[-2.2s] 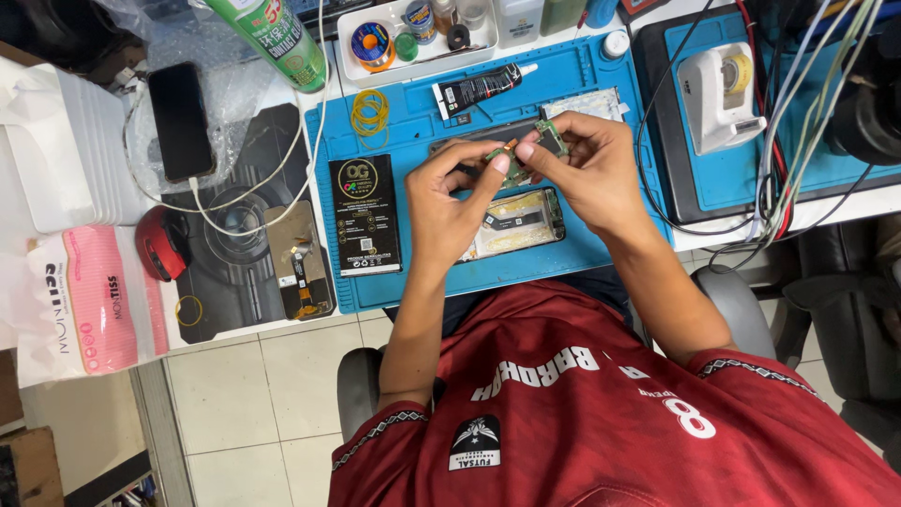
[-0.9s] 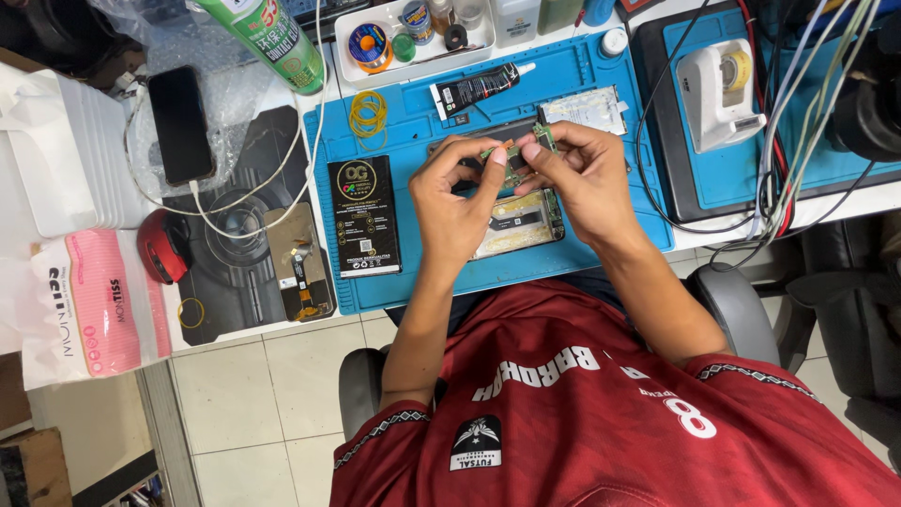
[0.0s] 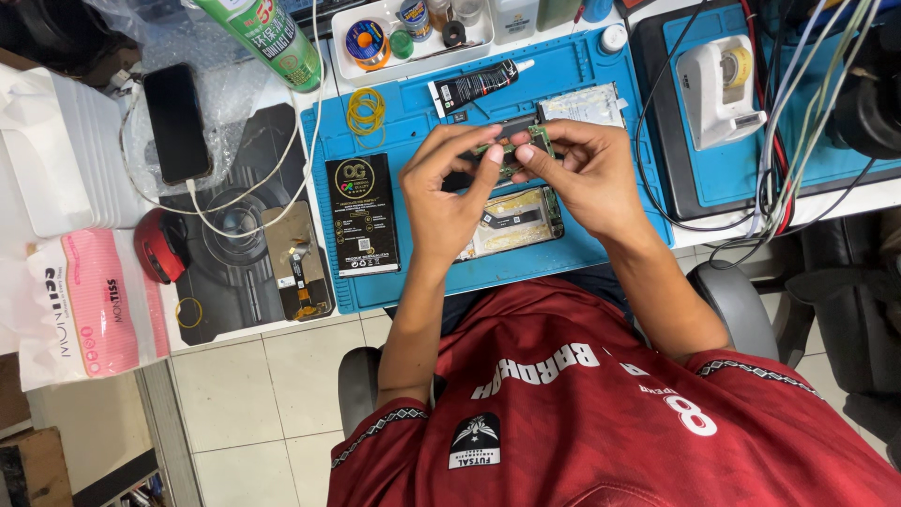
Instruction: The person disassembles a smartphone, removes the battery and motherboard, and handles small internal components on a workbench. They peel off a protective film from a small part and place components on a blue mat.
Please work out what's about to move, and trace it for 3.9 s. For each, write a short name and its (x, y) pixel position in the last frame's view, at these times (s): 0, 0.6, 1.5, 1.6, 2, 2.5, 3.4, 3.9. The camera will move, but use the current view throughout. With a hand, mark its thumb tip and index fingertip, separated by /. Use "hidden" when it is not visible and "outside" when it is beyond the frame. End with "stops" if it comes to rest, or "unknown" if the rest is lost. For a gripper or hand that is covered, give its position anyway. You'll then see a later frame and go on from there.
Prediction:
green phone motherboard: (515, 151) (489, 127) (486, 128) (487, 127) (491, 135) (531, 187) (583, 231) hidden
opened phone frame with flex cable: (510, 223) (510, 223) (510, 223) (510, 223) (510, 223) (510, 223) (510, 223) (489, 227)
left hand: (499, 150)/(497, 128) (465, 119)/(464, 113) (408, 136)/(398, 133) (408, 136)/(398, 135) (411, 135)/(400, 129) (407, 132)/(404, 131) (430, 211)/(433, 199) (444, 209)/(438, 196)
right hand: (524, 152)/(516, 136) (495, 123)/(486, 108) (491, 122)/(496, 99) (495, 125)/(499, 103) (499, 135)/(499, 118) (540, 186)/(538, 153) (585, 226)/(591, 197) (517, 250)/(499, 184)

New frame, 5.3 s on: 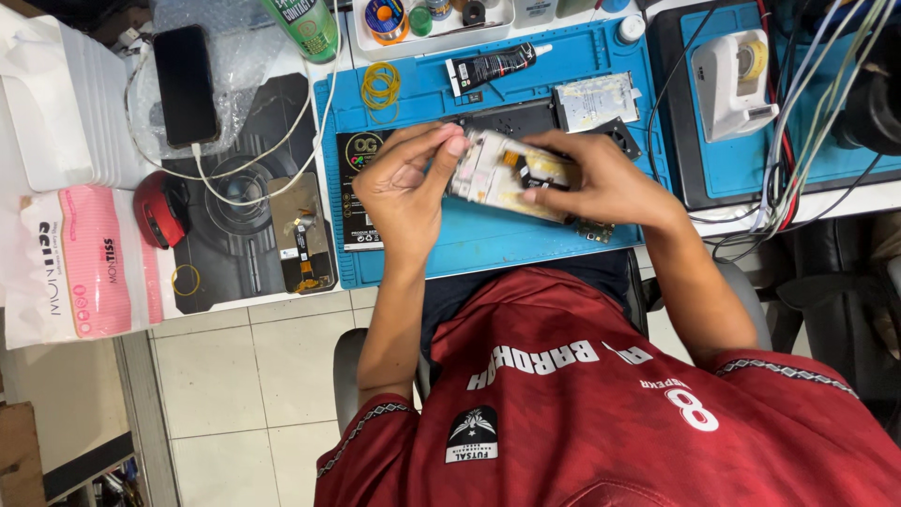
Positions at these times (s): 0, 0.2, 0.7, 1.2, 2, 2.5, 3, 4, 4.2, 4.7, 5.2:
opened phone frame with flex cable: (515, 175) (524, 161) (514, 163) (507, 160) (528, 179) (539, 204) (544, 213) (543, 208) (538, 207) (540, 210) (546, 218)
left hand: (458, 144)/(448, 125) (462, 140)/(453, 122) (488, 170)/(502, 143) (477, 168)/(498, 148) (494, 186)/(513, 180) (505, 212)/(519, 206) (518, 228)/(535, 218) (525, 224)/(537, 213) (517, 221)/(531, 210) stops
right hand: (529, 203)/(524, 146) (538, 184)/(542, 135) (535, 178)/(527, 129) (532, 193)/(522, 172) (560, 162)/(562, 143) (557, 162)/(561, 152) (549, 174)/(548, 151) (532, 178)/(530, 154) (523, 188)/(519, 156) stops

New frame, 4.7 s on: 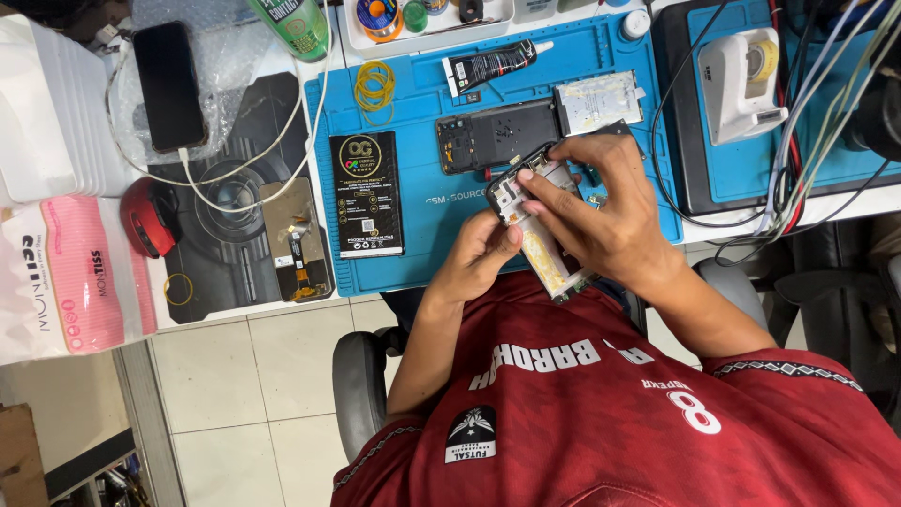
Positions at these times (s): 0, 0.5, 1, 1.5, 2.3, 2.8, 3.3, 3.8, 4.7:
opened phone frame with flex cable: (543, 221) (550, 230) (553, 238) (554, 231) (553, 233) (551, 227) (546, 220) (549, 228) (507, 206)
left hand: (519, 233)/(531, 222) (519, 237)/(534, 220) (516, 236)/(533, 226) (526, 235)/(539, 227) (529, 226)/(543, 224) (529, 224)/(545, 210) (528, 222)/(539, 213) (503, 205)/(524, 201) (463, 149)/(490, 152)
right hand: (528, 203)/(522, 171) (529, 203)/(525, 171) (561, 178)/(543, 165) (546, 181)/(540, 148) (544, 179)/(549, 153) (530, 201)/(538, 170) (526, 208)/(528, 169) (562, 165)/(555, 136) (586, 219)/(586, 170)

